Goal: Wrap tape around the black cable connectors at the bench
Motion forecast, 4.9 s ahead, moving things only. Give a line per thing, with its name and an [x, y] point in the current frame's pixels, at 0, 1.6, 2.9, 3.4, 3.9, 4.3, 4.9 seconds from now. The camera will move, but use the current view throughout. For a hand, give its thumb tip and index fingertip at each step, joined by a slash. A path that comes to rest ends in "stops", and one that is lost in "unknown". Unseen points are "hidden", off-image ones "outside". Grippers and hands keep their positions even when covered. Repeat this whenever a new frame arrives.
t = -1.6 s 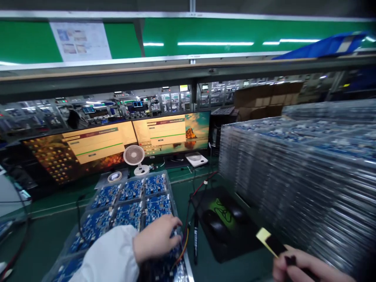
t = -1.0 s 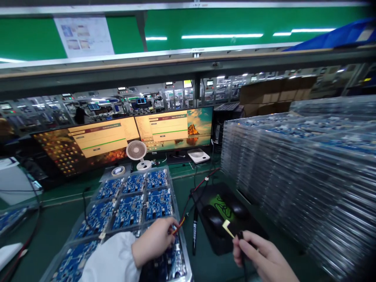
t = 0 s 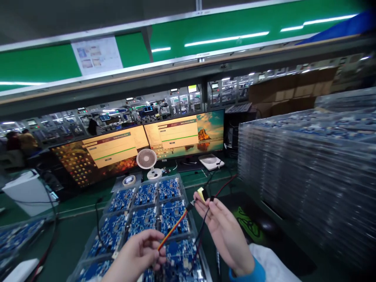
black tape strip on yellow backing: [204, 195] [190, 175] [189, 177] [188, 177] [187, 178] [188, 177] [191, 173]
red and yellow wire with black connector: [174, 227] hidden hidden hidden hidden [177, 187] [179, 185]
black cable with black connector: [203, 224] [192, 195] [192, 196] [191, 196] [190, 196] [193, 196] [195, 191]
right hand: [211, 200]/[210, 204] [193, 178]/[193, 182] [191, 180]/[192, 186] [190, 180]/[192, 185] [189, 180]/[189, 186] [190, 181]/[190, 187] [193, 176]/[193, 181]

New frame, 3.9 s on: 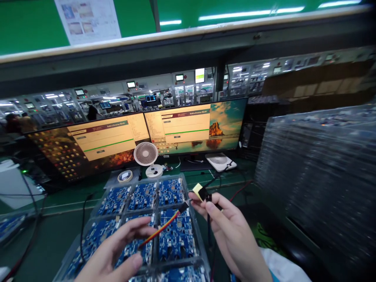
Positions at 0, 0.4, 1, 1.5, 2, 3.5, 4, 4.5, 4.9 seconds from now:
black tape strip on yellow backing: [201, 193] [203, 191] [209, 186] [209, 185] [214, 181] [222, 183] [212, 187] stops
red and yellow wire with black connector: hidden [185, 205] [189, 201] [190, 201] [180, 212] [166, 224] [177, 233] [190, 229] [193, 228]
black cable with black connector: [209, 226] [213, 224] [216, 217] [217, 218] [221, 215] [226, 224] stops
right hand: [206, 198]/[205, 206] [208, 199]/[206, 206] [213, 192]/[212, 199] [215, 192]/[213, 197] [221, 188]/[221, 193] [231, 193]/[231, 195] [219, 195]/[218, 199] [214, 196]/[212, 200] [215, 197]/[213, 201]

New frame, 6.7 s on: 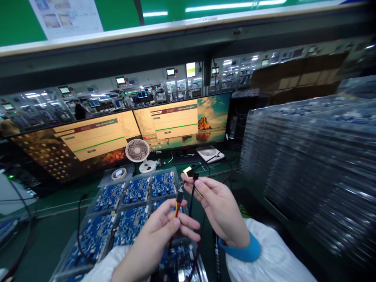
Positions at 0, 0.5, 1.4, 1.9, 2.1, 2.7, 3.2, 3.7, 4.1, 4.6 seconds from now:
black tape strip on yellow backing: [190, 173] [190, 173] [188, 174] [189, 174] [199, 170] [162, 217] [154, 217] [133, 231] [99, 244] [112, 228]
red and yellow wire with black connector: [177, 211] [178, 211] [176, 213] [174, 211] [181, 241] hidden hidden hidden hidden hidden
black cable with black connector: [192, 200] [193, 200] [193, 201] [191, 202] [203, 197] [174, 260] [161, 254] [131, 281] outside [107, 248]
left hand: [184, 215]/[186, 206] [185, 216]/[189, 207] [184, 216]/[189, 207] [179, 214]/[185, 202] [191, 256]/[192, 238] [145, 218]/[150, 208] [143, 218]/[142, 216] [114, 235]/[123, 226] [80, 251]/[84, 252] [105, 231]/[116, 231]
right hand: [195, 178]/[189, 180] [194, 179]/[189, 182] [192, 182]/[189, 184] [190, 182]/[184, 182] [198, 176]/[193, 176] [157, 227]/[157, 230] [146, 234]/[151, 234] [119, 248]/[123, 246] [77, 272]/[88, 258] [101, 244]/[111, 245]

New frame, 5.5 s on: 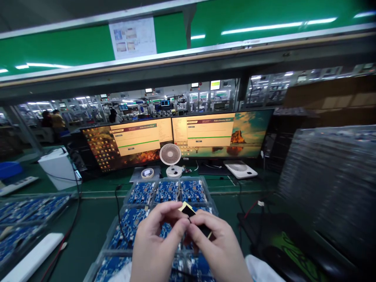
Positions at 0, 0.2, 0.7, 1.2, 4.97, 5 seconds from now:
black tape strip on yellow backing: [194, 218] [197, 217] [196, 217] [250, 186] [188, 242] [187, 244]
black cable with black connector: [190, 228] [189, 226] [190, 227] [257, 196] [183, 255] [184, 256]
black cable with white connector: [119, 219] [119, 219] [119, 219] [121, 228] [130, 213] [128, 214]
left hand: [183, 216]/[182, 206] [172, 206]/[174, 203] [164, 204]/[167, 200] [130, 244]/[132, 245] [122, 194]/[126, 193] [119, 192]/[123, 192]
right hand: [184, 220]/[183, 236] [188, 220]/[186, 232] [186, 225]/[185, 237] [250, 200]/[254, 198] [185, 254]/[187, 262] [185, 256]/[187, 264]

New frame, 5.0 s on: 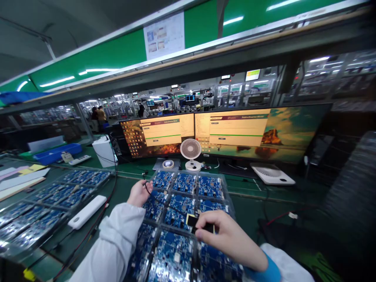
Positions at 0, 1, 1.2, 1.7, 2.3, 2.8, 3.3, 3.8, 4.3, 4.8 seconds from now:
black tape strip on yellow backing: [198, 223] [193, 213] [194, 213] [194, 206] [201, 203] [207, 199] [207, 198] [207, 199] [209, 200] [211, 198]
black cable with black connector: [194, 231] [189, 219] [189, 219] [189, 211] [195, 220] [199, 208] stops
black cable with white connector: [150, 193] [148, 194] [148, 193] [158, 187] [163, 182] stops
left hand: [145, 174]/[148, 175] [146, 170]/[147, 172] [146, 171]/[147, 173] [162, 173]/[162, 171] [185, 185]/[181, 179] [188, 186]/[183, 177] [188, 188]/[186, 178] [192, 188]/[187, 179] [194, 191]/[190, 183] [196, 192]/[192, 183]
right hand: [195, 231]/[196, 237] [190, 218]/[188, 222] [190, 217]/[189, 222] [189, 209]/[189, 215] [195, 208]/[194, 213] [199, 201]/[201, 207] [199, 198]/[197, 203] [198, 198]/[197, 205] [200, 199]/[200, 206] [203, 199]/[202, 206]

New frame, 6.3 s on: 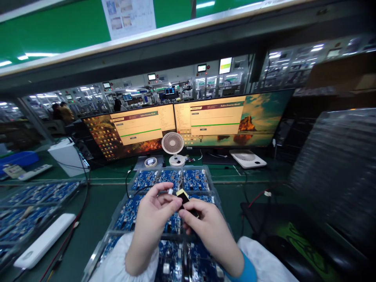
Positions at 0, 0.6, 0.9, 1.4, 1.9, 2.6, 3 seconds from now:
black tape strip on yellow backing: [187, 201] [184, 200] [188, 202] [192, 203] [193, 205] stops
left hand: [181, 198]/[171, 185] [178, 197]/[170, 183] [182, 197]/[177, 185] [182, 197]/[179, 193] [182, 198]/[178, 192] [184, 203]/[180, 196] [185, 206]/[181, 198]
right hand: [178, 207]/[176, 217] [179, 202]/[176, 214] [179, 206]/[181, 218] [185, 207]/[185, 218] [186, 209]/[187, 221] [186, 211]/[188, 224] [185, 211]/[190, 223]

